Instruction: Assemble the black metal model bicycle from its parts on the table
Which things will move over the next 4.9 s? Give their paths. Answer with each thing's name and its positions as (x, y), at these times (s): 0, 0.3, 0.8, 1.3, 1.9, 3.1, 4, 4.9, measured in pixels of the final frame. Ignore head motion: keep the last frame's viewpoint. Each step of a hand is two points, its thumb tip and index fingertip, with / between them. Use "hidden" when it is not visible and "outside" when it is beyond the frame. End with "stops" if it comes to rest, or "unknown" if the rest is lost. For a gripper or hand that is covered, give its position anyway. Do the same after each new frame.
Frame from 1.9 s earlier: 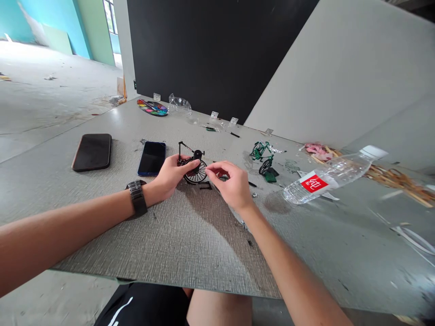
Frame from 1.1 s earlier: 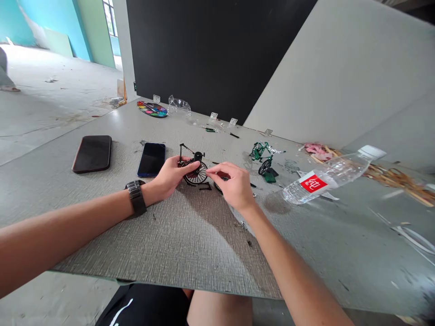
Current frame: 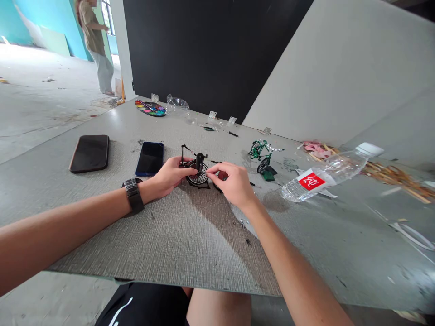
black model bicycle frame with rear wheel: (195, 167) (195, 167) (195, 168) (194, 162) (189, 152) (194, 154) stops
left hand: (200, 170)/(196, 163) (200, 169)/(197, 163) (199, 170)/(198, 161) (198, 164)/(195, 158) (192, 154)/(189, 150) (196, 155)/(196, 153) stops
right hand: (210, 173)/(207, 175) (209, 173)/(207, 176) (209, 174)/(206, 175) (187, 186)/(185, 179) (189, 182)/(192, 181) (192, 175)/(189, 171) (200, 172)/(197, 170) (197, 173)/(200, 169)

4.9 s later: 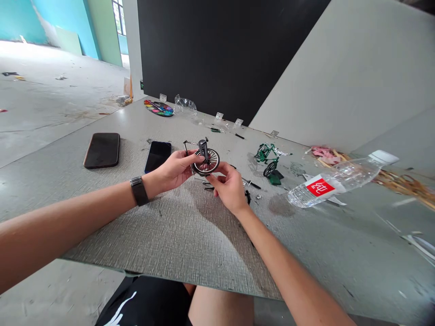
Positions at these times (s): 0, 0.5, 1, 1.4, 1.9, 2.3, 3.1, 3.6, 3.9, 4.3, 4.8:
black model bicycle frame with rear wheel: (203, 157) (204, 158) (203, 157) (197, 153) (199, 155) (200, 159) (195, 153) (198, 155) (194, 152) (193, 152) (197, 157)
left hand: (205, 157)/(205, 154) (205, 158)/(204, 154) (205, 157)/(203, 153) (201, 153)/(196, 148) (203, 158)/(197, 151) (205, 163)/(198, 154) (201, 157)/(189, 150) (204, 157)/(192, 155) (201, 154)/(189, 145) (200, 154)/(188, 145) (205, 162)/(192, 153)
right hand: (205, 174)/(208, 170) (201, 177)/(203, 170) (202, 175)/(209, 169) (201, 174)/(216, 168) (199, 177)/(204, 179) (203, 174)/(209, 174) (203, 174)/(211, 175) (205, 174)/(212, 171) (207, 170)/(218, 166) (201, 174)/(211, 171) (191, 181)/(189, 180)

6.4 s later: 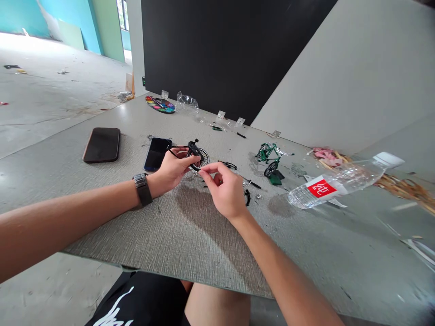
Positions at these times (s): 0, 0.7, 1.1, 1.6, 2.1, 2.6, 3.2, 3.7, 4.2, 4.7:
black model bicycle frame with rear wheel: (193, 154) (197, 160) (200, 161) (200, 162) (202, 163) stops
left hand: (200, 157)/(189, 149) (206, 164)/(198, 156) (206, 165)/(198, 156) (208, 166)/(202, 158) (209, 168)/(204, 160) (209, 169)/(203, 159) (211, 173)/(205, 158) (210, 179)/(206, 157) stops
right hand: (201, 172)/(201, 173) (202, 172)/(211, 166) (206, 169)/(215, 164) (208, 169)/(208, 165) (210, 168)/(216, 163) (212, 167)/(216, 164) (214, 167)/(209, 161) (215, 167)/(207, 159) (218, 167)/(208, 160) (213, 168)/(217, 152)

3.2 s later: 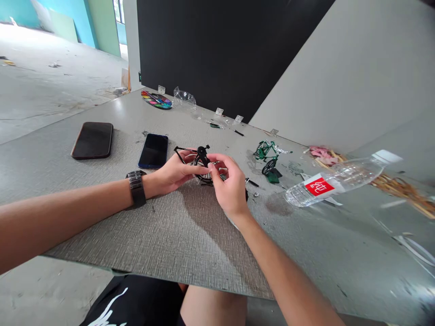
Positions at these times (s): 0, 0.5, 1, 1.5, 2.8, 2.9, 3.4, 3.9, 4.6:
right hand: (212, 164)/(207, 158) (212, 164)/(205, 156) (216, 164)/(205, 157) (211, 165)/(214, 148) (209, 168)/(210, 160) (209, 168)/(211, 160) (208, 168)/(209, 161) (256, 164)/(252, 166) (245, 176)/(245, 179)

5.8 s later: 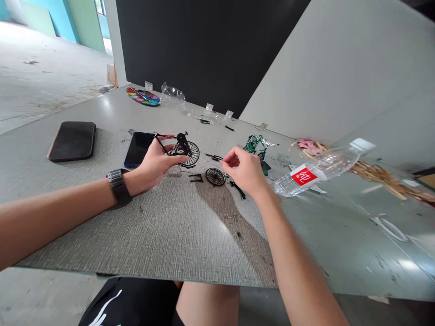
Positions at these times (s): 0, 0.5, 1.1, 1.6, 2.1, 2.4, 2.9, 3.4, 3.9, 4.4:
black model bicycle frame with rear wheel: (180, 149) (181, 152) (182, 152) (182, 152) (177, 149) (176, 147) (164, 122) (158, 118) (170, 127) (181, 142)
small black rear rack piece: (196, 178) (196, 178) (196, 178) (196, 178) (202, 180) (207, 176) stops
left hand: (190, 159)/(176, 137) (191, 162)/(177, 141) (191, 163)/(179, 142) (191, 163)/(178, 142) (188, 160)/(173, 140) (186, 157)/(170, 138) (176, 132)/(156, 112) (170, 128)/(152, 111) (180, 138)/(165, 119) (188, 153)/(179, 131)
right hand: (223, 161)/(224, 164) (232, 157)/(228, 159) (208, 174)/(208, 176) (206, 172)/(206, 174) (191, 185)/(191, 186) (197, 179)/(196, 180) (230, 153)/(226, 153) (244, 152)/(237, 151) (240, 153)/(234, 149) (237, 154)/(232, 155)

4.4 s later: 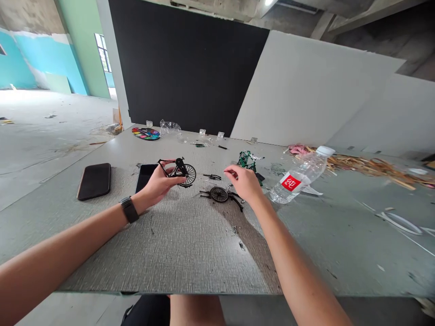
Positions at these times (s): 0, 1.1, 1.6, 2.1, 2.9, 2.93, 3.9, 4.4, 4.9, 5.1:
right hand: (227, 172)/(224, 173) (197, 195)/(197, 193) (193, 193)/(194, 194) (196, 188)/(200, 196) (194, 189)/(202, 197) (194, 191)/(202, 198) (197, 194)/(193, 198) (198, 191)/(194, 195) (191, 206)/(195, 208) (191, 206)/(195, 208)

